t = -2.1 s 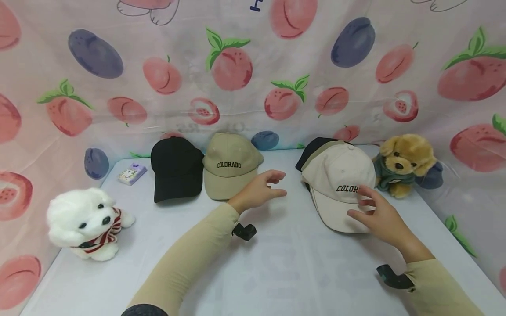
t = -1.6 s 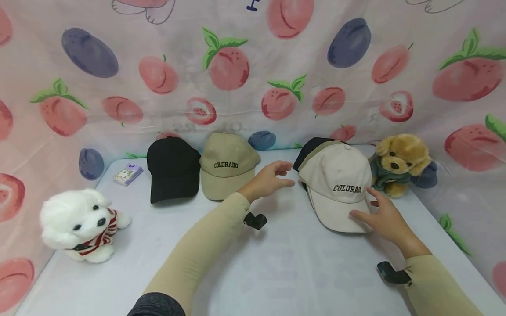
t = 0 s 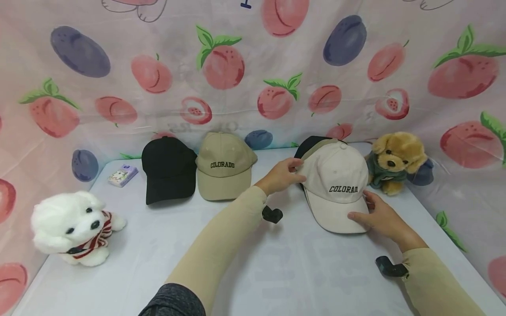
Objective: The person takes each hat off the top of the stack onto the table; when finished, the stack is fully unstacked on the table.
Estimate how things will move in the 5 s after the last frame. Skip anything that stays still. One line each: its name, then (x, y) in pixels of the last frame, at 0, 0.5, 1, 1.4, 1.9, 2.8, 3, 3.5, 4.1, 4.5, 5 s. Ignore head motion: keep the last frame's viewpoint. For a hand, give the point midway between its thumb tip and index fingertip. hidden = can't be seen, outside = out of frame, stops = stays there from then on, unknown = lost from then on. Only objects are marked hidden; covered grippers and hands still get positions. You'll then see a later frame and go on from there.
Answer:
white COLORADO baseball cap: (338, 184) (337, 185) (338, 186) (338, 187) (339, 189) (340, 192) (340, 192) (335, 191) (324, 190) (315, 190) (295, 193)
left hand: (306, 170) (311, 168) (316, 168) (320, 170) (321, 165) (323, 166) (324, 166) (319, 165) (303, 164) (294, 162) (270, 168)
right hand: (357, 201) (355, 201) (356, 202) (356, 201) (356, 202) (358, 201) (359, 200) (357, 196) (343, 194) (336, 193) (317, 196)

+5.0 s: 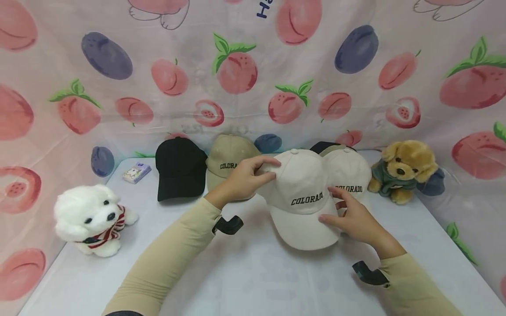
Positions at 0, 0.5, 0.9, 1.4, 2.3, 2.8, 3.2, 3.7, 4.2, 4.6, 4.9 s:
white COLORADO baseball cap: (302, 197) (280, 200) (265, 208) (254, 217) (226, 223) (209, 222) (195, 219) (183, 217) (177, 216) (172, 215) (167, 214)
left hand: (279, 171) (256, 171) (248, 178) (239, 181) (217, 184) (202, 180) (190, 177) (181, 174) (177, 174) (174, 173) (170, 172)
right hand: (324, 201) (303, 204) (289, 211) (278, 216) (255, 226) (238, 227) (224, 225) (213, 223) (205, 225) (201, 226) (197, 227)

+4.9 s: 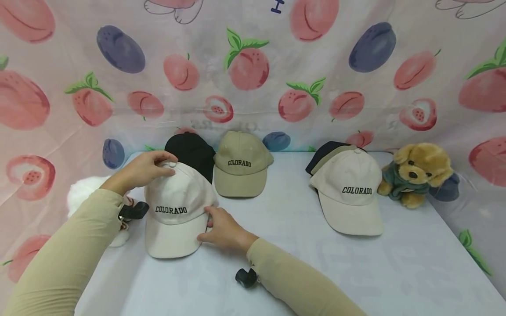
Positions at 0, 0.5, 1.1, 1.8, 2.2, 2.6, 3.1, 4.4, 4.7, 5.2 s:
left hand: (179, 166) (175, 164) (172, 163) (172, 165) (173, 165) (173, 162) (179, 159) (241, 191) (253, 202) (270, 208)
right hand: (203, 222) (198, 222) (193, 224) (192, 227) (192, 227) (195, 225) (206, 221) (294, 211) (312, 210) (337, 209)

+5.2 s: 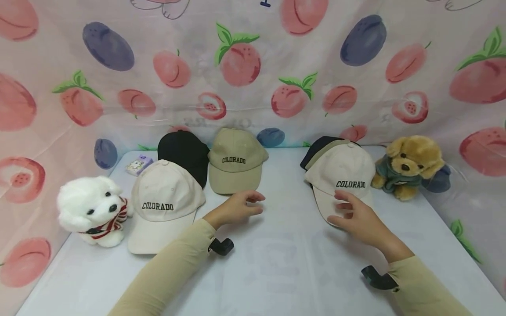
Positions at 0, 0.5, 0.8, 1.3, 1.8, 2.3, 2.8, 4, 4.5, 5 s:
white COLORADO baseball cap: (345, 183) (345, 183) (345, 183) (345, 184) (346, 184) (346, 185) (347, 187) (343, 191) (333, 193) (323, 196)
left hand: (265, 204) (288, 201) (299, 195) (312, 184) (315, 176) (321, 174) (321, 171) (330, 176) (323, 176) (315, 174)
right hand: (331, 203) (350, 200) (354, 200) (359, 200) (363, 201) (363, 201) (363, 203) (361, 204) (353, 202) (345, 203)

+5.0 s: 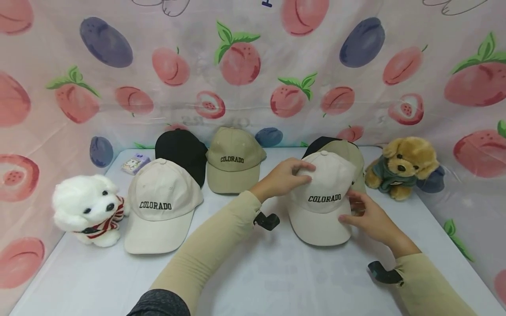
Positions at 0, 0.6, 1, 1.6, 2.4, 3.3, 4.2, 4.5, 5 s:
white COLORADO baseball cap: (322, 196) (309, 196) (299, 198) (289, 198) (277, 202) (262, 207) (250, 208) (245, 207) (236, 205)
left hand: (314, 174) (300, 171) (288, 172) (276, 171) (264, 172) (246, 175) (237, 176) (232, 174) (224, 172)
right hand: (342, 203) (331, 204) (322, 205) (313, 205) (303, 211) (288, 216) (276, 218) (272, 217) (262, 217)

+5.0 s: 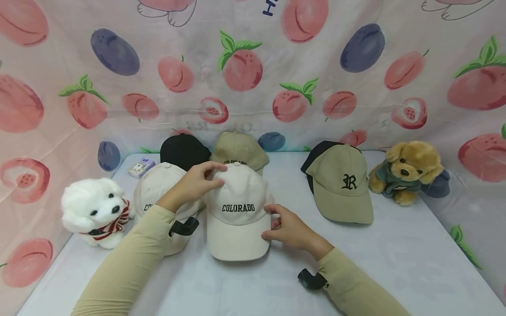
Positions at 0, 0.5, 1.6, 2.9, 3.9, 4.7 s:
white COLORADO baseball cap: (238, 209) (231, 207) (239, 209) (227, 206) stops
left hand: (226, 176) (221, 174) (225, 177) (216, 175) (215, 174) (223, 167)
right hand: (264, 221) (257, 220) (264, 221) (250, 223) (246, 220) (257, 217)

